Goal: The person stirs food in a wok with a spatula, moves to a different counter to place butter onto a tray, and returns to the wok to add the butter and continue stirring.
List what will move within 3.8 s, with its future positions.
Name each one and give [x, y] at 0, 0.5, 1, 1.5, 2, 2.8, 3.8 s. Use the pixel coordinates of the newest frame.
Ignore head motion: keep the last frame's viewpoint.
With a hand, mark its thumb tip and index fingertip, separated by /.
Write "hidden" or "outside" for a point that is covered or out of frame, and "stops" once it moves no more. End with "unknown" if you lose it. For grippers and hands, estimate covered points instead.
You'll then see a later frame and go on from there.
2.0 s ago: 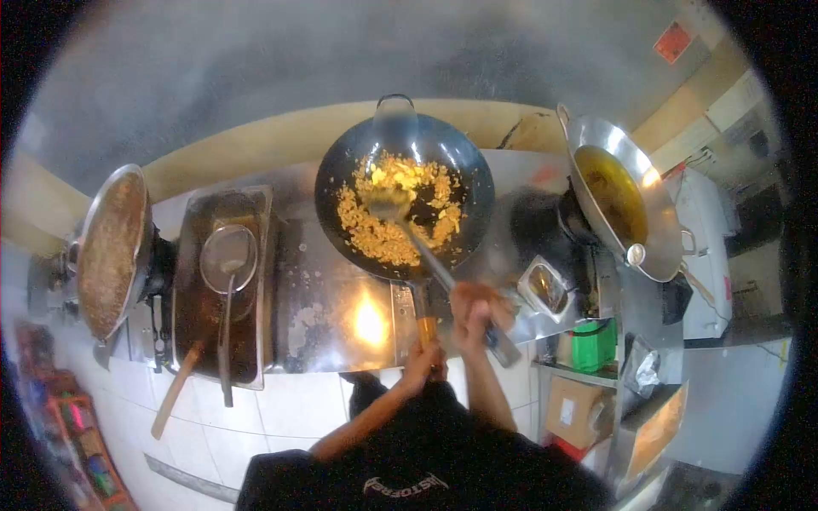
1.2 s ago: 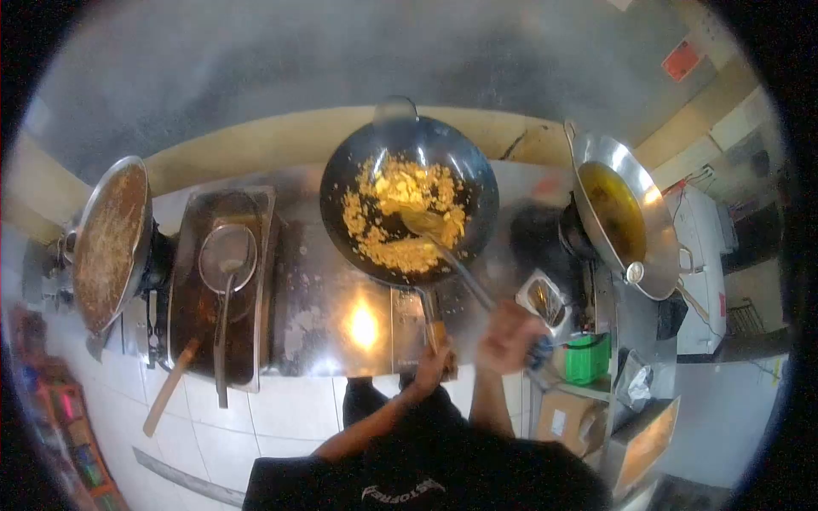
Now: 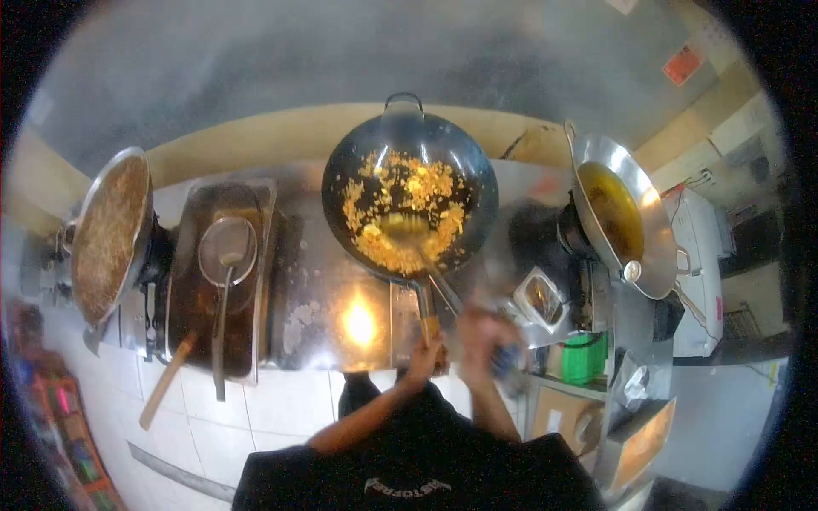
long metal spatula: [445, 291] [408, 284] [412, 297] [437, 304] [436, 298] [424, 303] [409, 312]
right hand: [452, 330]/[451, 334] [448, 330]/[439, 348] [448, 332]/[435, 342] [449, 332]/[447, 333] [486, 325]/[471, 335] [464, 340]/[455, 352] [463, 362]/[448, 363]

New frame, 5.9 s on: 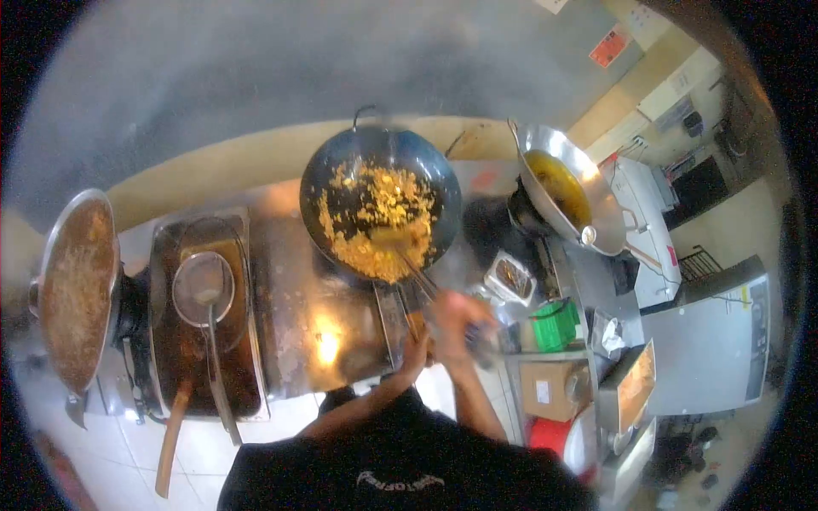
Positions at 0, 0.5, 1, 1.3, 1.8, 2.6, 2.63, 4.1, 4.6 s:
long metal spatula: [427, 286] [500, 274] [527, 215] [508, 189] [468, 193] [419, 308] [421, 309] [411, 280] [420, 264]
left hand: [429, 324]/[431, 333] [427, 320]/[429, 326] [429, 328]/[429, 343] [422, 333]/[421, 347] [419, 334]/[421, 345] [420, 333]/[422, 329] [421, 333]/[425, 330] [296, 423]/[303, 423] [301, 432]/[307, 432]
right hand: [474, 310]/[466, 311] [555, 271]/[548, 300] [636, 155]/[619, 186] [618, 90]/[617, 125] [561, 129]/[542, 156] [432, 353]/[440, 319] [438, 351]/[443, 316] [451, 308]/[466, 319] [446, 294]/[467, 310]

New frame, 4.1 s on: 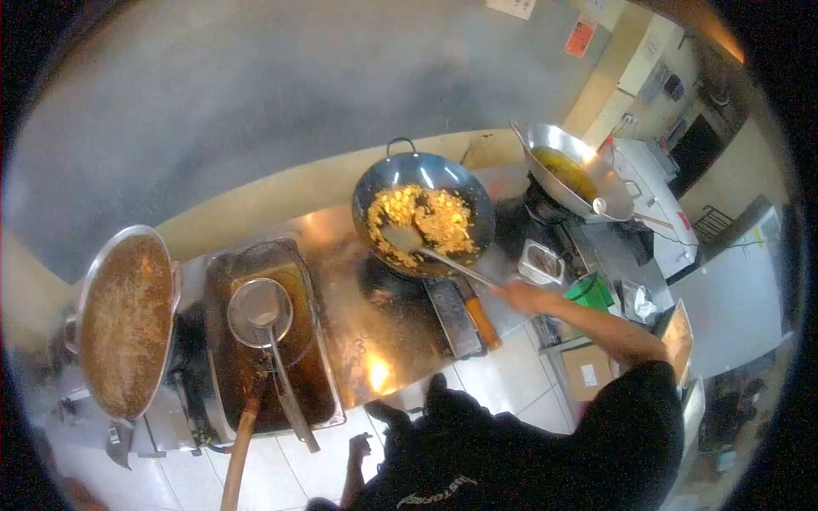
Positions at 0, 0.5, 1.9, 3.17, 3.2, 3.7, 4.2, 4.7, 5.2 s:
long metal spatula: [460, 267] [465, 252] [494, 183] [502, 221] [495, 223] [527, 175] [512, 182] [490, 218] [512, 226]
left hand: [365, 432]/[371, 431] [369, 440]/[375, 440] [455, 357]/[462, 354] [454, 355]/[468, 351] [454, 355]/[467, 352] [482, 321]/[492, 326] [467, 327]/[459, 322] [468, 326]/[459, 321] [467, 328]/[460, 327]
right hand: [499, 283]/[512, 293] [492, 272]/[512, 284] [520, 153]/[537, 144] [525, 185]/[556, 177] [524, 190]/[555, 183] [548, 138]/[562, 120] [526, 151]/[538, 133] [519, 205]/[534, 197] [538, 211]/[549, 201]

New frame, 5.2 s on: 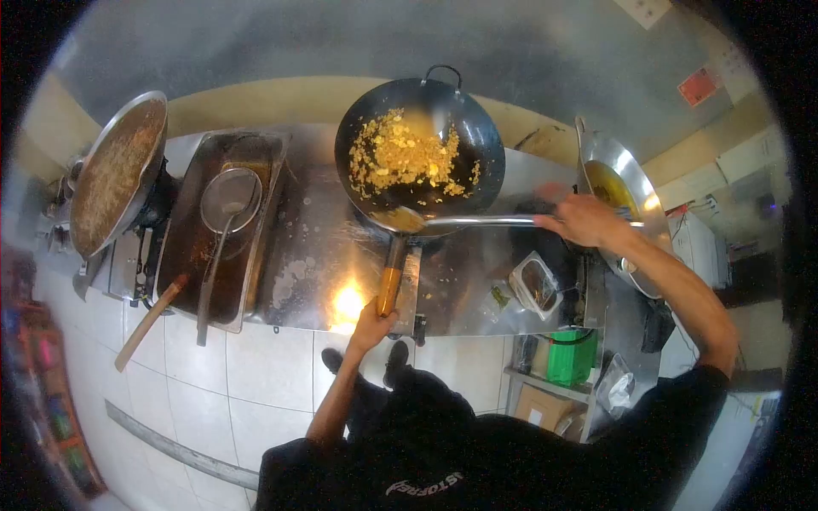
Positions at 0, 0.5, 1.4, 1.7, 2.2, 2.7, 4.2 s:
black wok with wooden handle: [419, 160] [418, 168] [396, 181] [401, 176] [413, 154] [381, 148] [401, 152]
long metal spatula: [498, 221] [470, 229] [436, 218] [460, 205] [482, 142] [479, 184] [469, 226]
left hand: [397, 309]/[392, 304] [436, 318]/[429, 321] [358, 354]/[378, 355] [428, 320]/[440, 322] [418, 302]/[419, 306] [301, 318]/[316, 324] [426, 302]/[423, 304]
right hand: [540, 220]/[566, 217] [507, 256]/[511, 249] [456, 255]/[465, 251] [482, 227]/[490, 224] [523, 142]/[533, 132] [507, 164]/[530, 161] [494, 252]/[503, 247]

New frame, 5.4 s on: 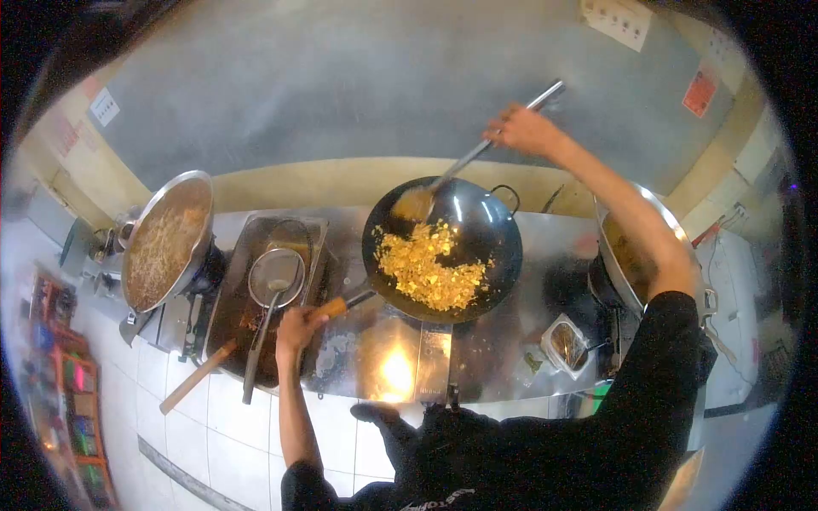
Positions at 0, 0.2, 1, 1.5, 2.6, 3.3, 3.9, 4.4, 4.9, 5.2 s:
long metal spatula: [470, 155] [460, 174] [507, 196] [472, 262] [459, 311] [472, 292] [473, 288] [444, 262] [457, 281] [461, 277]
left hand: [327, 315]/[318, 308] [321, 295]/[313, 289] [417, 379]/[416, 376] [434, 378]/[431, 375] [425, 374]/[425, 377] [440, 375]/[440, 380] [402, 370]/[418, 386] [327, 396]/[333, 397] [298, 425]/[304, 432] [305, 419]/[310, 422]
right hand: [500, 140]/[488, 131] [484, 145]/[472, 140] [525, 188]/[537, 171] [489, 240]/[516, 227] [468, 332]/[483, 343] [493, 313]/[503, 316] [492, 298]/[497, 297] [450, 262]/[466, 259] [470, 294]/[477, 296] [467, 309]/[472, 300]

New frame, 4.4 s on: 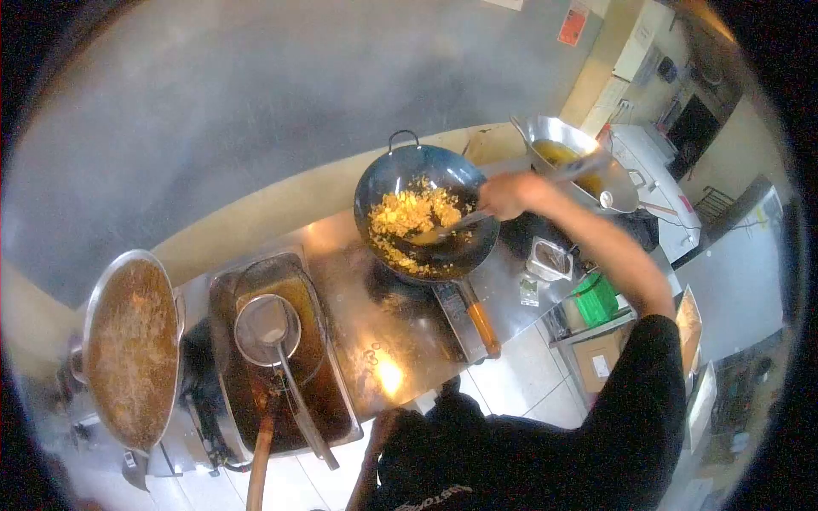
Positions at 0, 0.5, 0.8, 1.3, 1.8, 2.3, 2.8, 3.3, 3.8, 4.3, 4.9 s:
long metal spatula: [481, 215] [484, 230] [475, 231] [525, 219] [519, 192] [479, 225] [481, 258] [528, 245] [554, 236] [509, 245] [515, 232]
left hand: [395, 411]/[397, 408] [370, 461]/[379, 463] [376, 450]/[380, 450] [404, 425]/[408, 427] [430, 429]/[428, 425] [380, 455]/[387, 456] [371, 435]/[378, 428] [400, 427]/[401, 422] [437, 444]/[435, 440] [422, 446]/[421, 442] [362, 453]/[365, 450]
right hand: [490, 211]/[496, 205] [502, 234]/[505, 235] [494, 252]/[491, 245] [543, 219]/[540, 218] [516, 188]/[519, 183] [496, 230]/[505, 234] [522, 296]/[494, 255] [562, 259]/[538, 241] [579, 234]/[565, 229] [542, 264]/[523, 245] [519, 230]/[516, 226]

